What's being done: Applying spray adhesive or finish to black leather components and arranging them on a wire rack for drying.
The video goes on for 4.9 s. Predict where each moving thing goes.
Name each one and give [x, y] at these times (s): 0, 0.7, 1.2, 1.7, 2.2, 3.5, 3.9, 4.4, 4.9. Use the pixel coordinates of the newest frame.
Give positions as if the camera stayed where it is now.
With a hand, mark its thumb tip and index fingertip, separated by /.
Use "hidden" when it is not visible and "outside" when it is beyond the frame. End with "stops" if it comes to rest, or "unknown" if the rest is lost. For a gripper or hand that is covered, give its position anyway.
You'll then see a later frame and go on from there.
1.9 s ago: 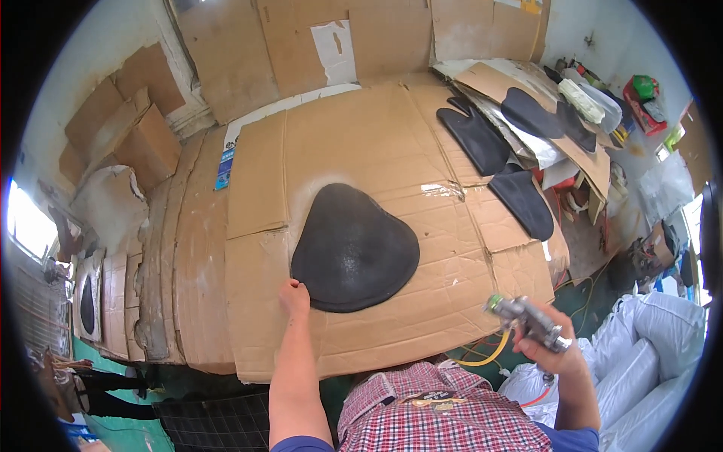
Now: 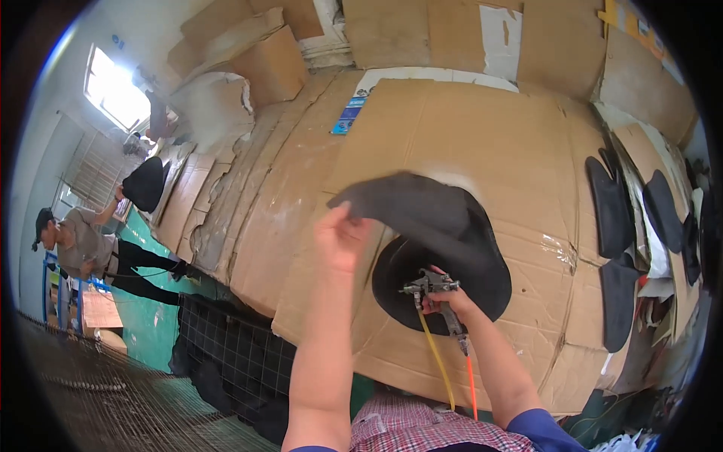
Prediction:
metal spray gun: [434, 288] [374, 390] [364, 396] [383, 403] [548, 419] outside outside outside [563, 444]
black leather saddle-shaped piece: [416, 210] [252, 356] [283, 362] [301, 420] stops
black leather saddle-shaped piece: [469, 288] [469, 288] [469, 288] [469, 288] [469, 288] [469, 288] [469, 288] [469, 288] [450, 272]
left hand: [339, 208]/[345, 199] [199, 372]/[191, 357] [257, 382]/[248, 380] [308, 405]/[299, 412] [399, 316]/[401, 300] [326, 307]/[326, 299] [342, 303]/[341, 295] [373, 284]/[373, 275] [386, 275]/[381, 268]
right hand: [429, 296]/[423, 290] [377, 404]/[367, 381] [364, 411]/[356, 390] [379, 419]/[380, 391] [526, 434]/[550, 396] outside outside/[515, 441] outside outside/[559, 428]

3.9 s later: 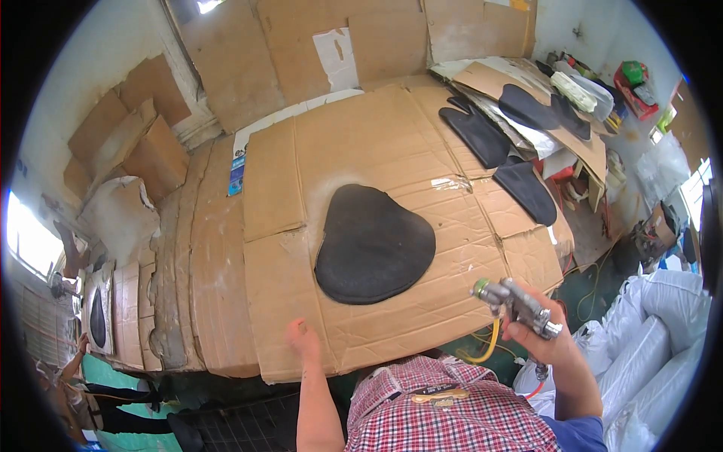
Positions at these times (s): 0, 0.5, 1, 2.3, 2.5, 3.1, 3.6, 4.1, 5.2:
metal spray gun: [520, 305] [545, 312] [547, 270] [542, 273] [491, 279] [359, 257] [365, 292] [359, 400] [386, 378]
black leather saddle-shaped piece: [373, 246] [373, 246] [380, 242] [377, 236] [372, 235] [339, 185] [191, 340] outside [304, 428]
left hand: [306, 328]/[301, 321] [320, 296]/[317, 291] [327, 284]/[319, 282] [339, 288]/[330, 285] [350, 282]/[341, 283] [299, 218]/[293, 216] [174, 388]/[167, 363] outside [351, 433]/[357, 434]
right hand: [510, 332]/[507, 294] [536, 335]/[532, 296] [536, 301]/[531, 264] [537, 299]/[527, 267] [490, 298]/[474, 277] [356, 263]/[351, 267] [368, 301]/[349, 296] [372, 411]/[353, 405] [391, 390]/[380, 380]

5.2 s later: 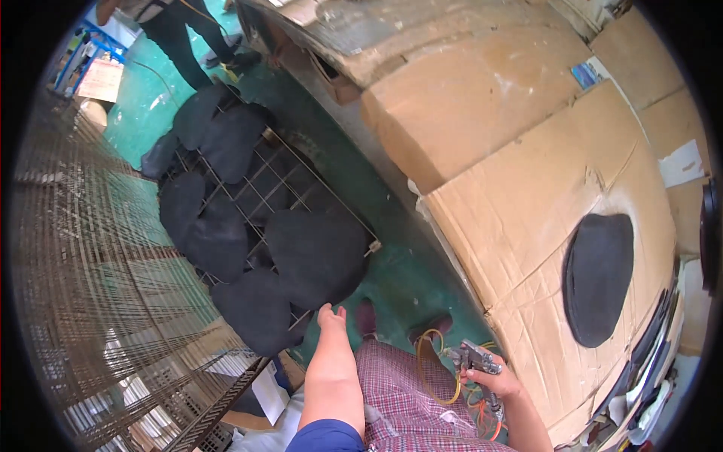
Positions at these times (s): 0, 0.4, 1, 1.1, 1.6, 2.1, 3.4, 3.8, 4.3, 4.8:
metal spray gun: [477, 359] [465, 359] [599, 425] [606, 445] outside outside outside outside [615, 431] outside
black leather saddle-shaped piece: [598, 278] [598, 278] [598, 278] [598, 278] [598, 278] [598, 278] [581, 267] [583, 265] [658, 265] [683, 222]
left hand: [327, 300]/[325, 306] [321, 306]/[322, 307] [310, 287]/[306, 288] [319, 266]/[314, 266] [437, 196]/[422, 175] [507, 207]/[506, 198] [550, 225]/[543, 213] [551, 241]/[550, 227] [675, 241]/[678, 222] unknown
right hand: [467, 375]/[463, 349] [456, 373]/[452, 353] [581, 437]/[597, 407] [592, 451]/[609, 428] outside outside outside/[615, 440] outside/[616, 437] [603, 441]/[615, 418] outside/[614, 442]

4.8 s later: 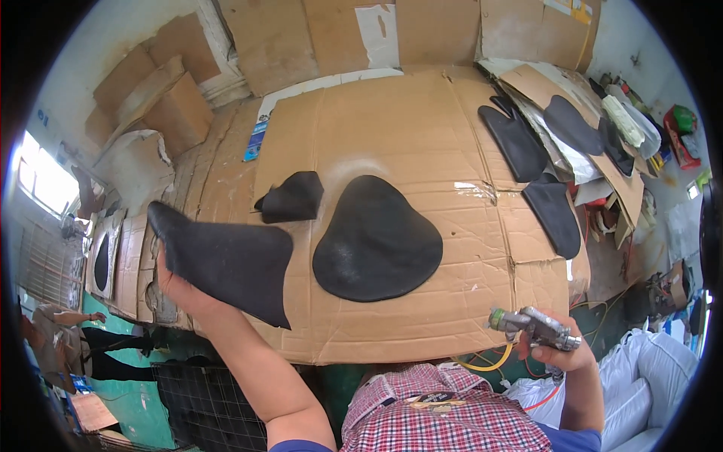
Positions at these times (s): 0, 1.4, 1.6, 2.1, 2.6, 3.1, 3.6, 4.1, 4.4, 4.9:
metal spray gun: [538, 328] [345, 394] [416, 341] [506, 250] [477, 233] [477, 233] [476, 236] [499, 277] [483, 312] [505, 355]
black leather saddle-shaped piece: [226, 262] outside outside hidden hidden hidden hidden hidden hidden hidden
black leather saddle-shaped piece: [291, 199] [291, 199] [291, 199] [281, 201] [268, 212] [353, 261] [383, 239] [377, 236] [377, 240] [371, 246]
left hand: [162, 248]/[172, 226] [312, 440]/[307, 441] [262, 341]/[257, 339] [249, 224]/[246, 227] [229, 198]/[232, 190] [283, 225]/[295, 217] [381, 267]/[376, 241] [382, 263]/[364, 238] [361, 274]/[345, 262] [305, 280]/[305, 281]
right hand: [530, 355]/[522, 313] [366, 405]/[348, 379] [421, 359]/[412, 331] [499, 263]/[507, 241] [335, 275]/[335, 216] [397, 248]/[385, 230] [467, 280]/[476, 252] [502, 307]/[508, 271] [489, 341]/[495, 304] [507, 371]/[517, 328]

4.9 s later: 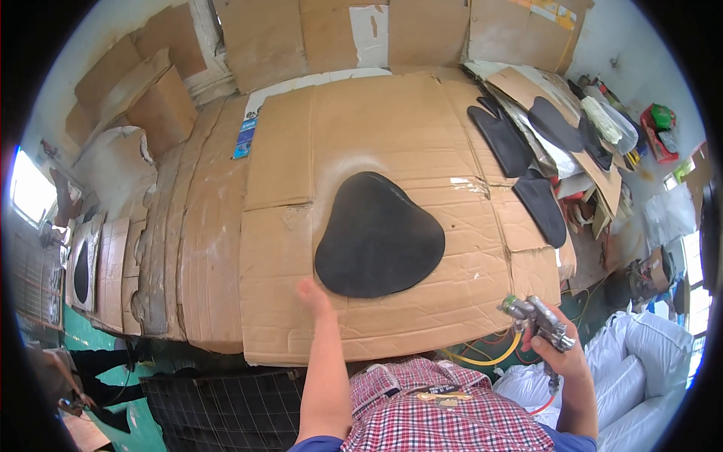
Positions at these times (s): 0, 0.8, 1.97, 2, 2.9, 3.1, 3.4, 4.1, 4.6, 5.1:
metal spray gun: [540, 320] [520, 376] [557, 349] [565, 339] [580, 292] [569, 298] [484, 366] outside outside [362, 423]
black leather saddle-shaped piece: [378, 238] [378, 238] [380, 236] [381, 235] [376, 236] [376, 236] [343, 301] outside [253, 442] [282, 407]
left hand: [305, 279]/[304, 280] [270, 319]/[263, 315] [334, 279]/[326, 276] [332, 277]/[325, 276] [333, 275]/[321, 274] [338, 274]/[329, 268] [314, 333]/[300, 316] outside outside [319, 429]/[324, 441]
right hand: [531, 342]/[533, 303] [509, 387]/[511, 341] [546, 361]/[546, 321] [549, 358]/[549, 319] [564, 312]/[557, 281] [553, 315]/[548, 284] [497, 354]/[487, 313] [379, 443]/[359, 413] [390, 425]/[368, 400] [406, 405]/[392, 377]

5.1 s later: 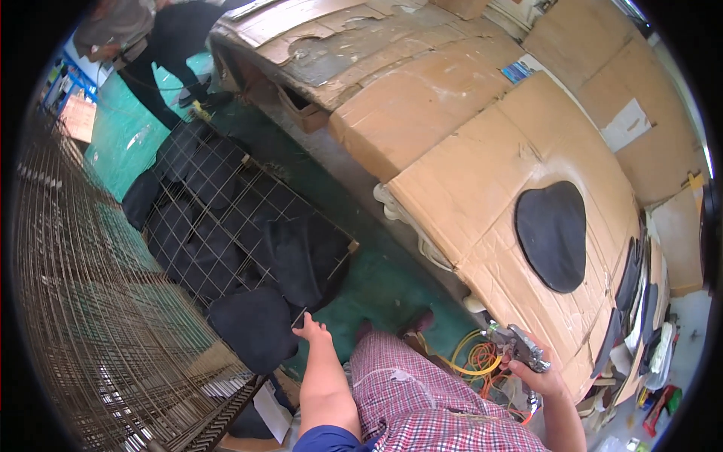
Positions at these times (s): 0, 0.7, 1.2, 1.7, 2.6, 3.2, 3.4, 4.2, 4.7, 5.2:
metal spray gun: [519, 347] [618, 391] [626, 368] [630, 376] [614, 387] [624, 375] [616, 366] [582, 315] [512, 314] [564, 334]
black leather saddle-shaped piece: [551, 235] [551, 235] [551, 235] [547, 234] [539, 231] [553, 237] [587, 218] [438, 216] [213, 250] [199, 250]
left hand: [309, 312]/[293, 324] [372, 208]/[351, 196] [443, 209]/[432, 186] [489, 205]/[489, 200] [495, 209]/[492, 201] [534, 221]/[534, 205] [591, 200]/[592, 181] [428, 211]/[410, 177] [193, 273]/[178, 267] [294, 280]/[280, 281]
right hand: [512, 365]/[515, 333] [609, 398]/[618, 379] [617, 376]/[624, 356] [624, 384]/[629, 364] [605, 397]/[616, 374] [621, 380]/[623, 364] [612, 374]/[615, 356] [577, 336]/[574, 305] [503, 342]/[497, 299] [556, 355]/[558, 323]

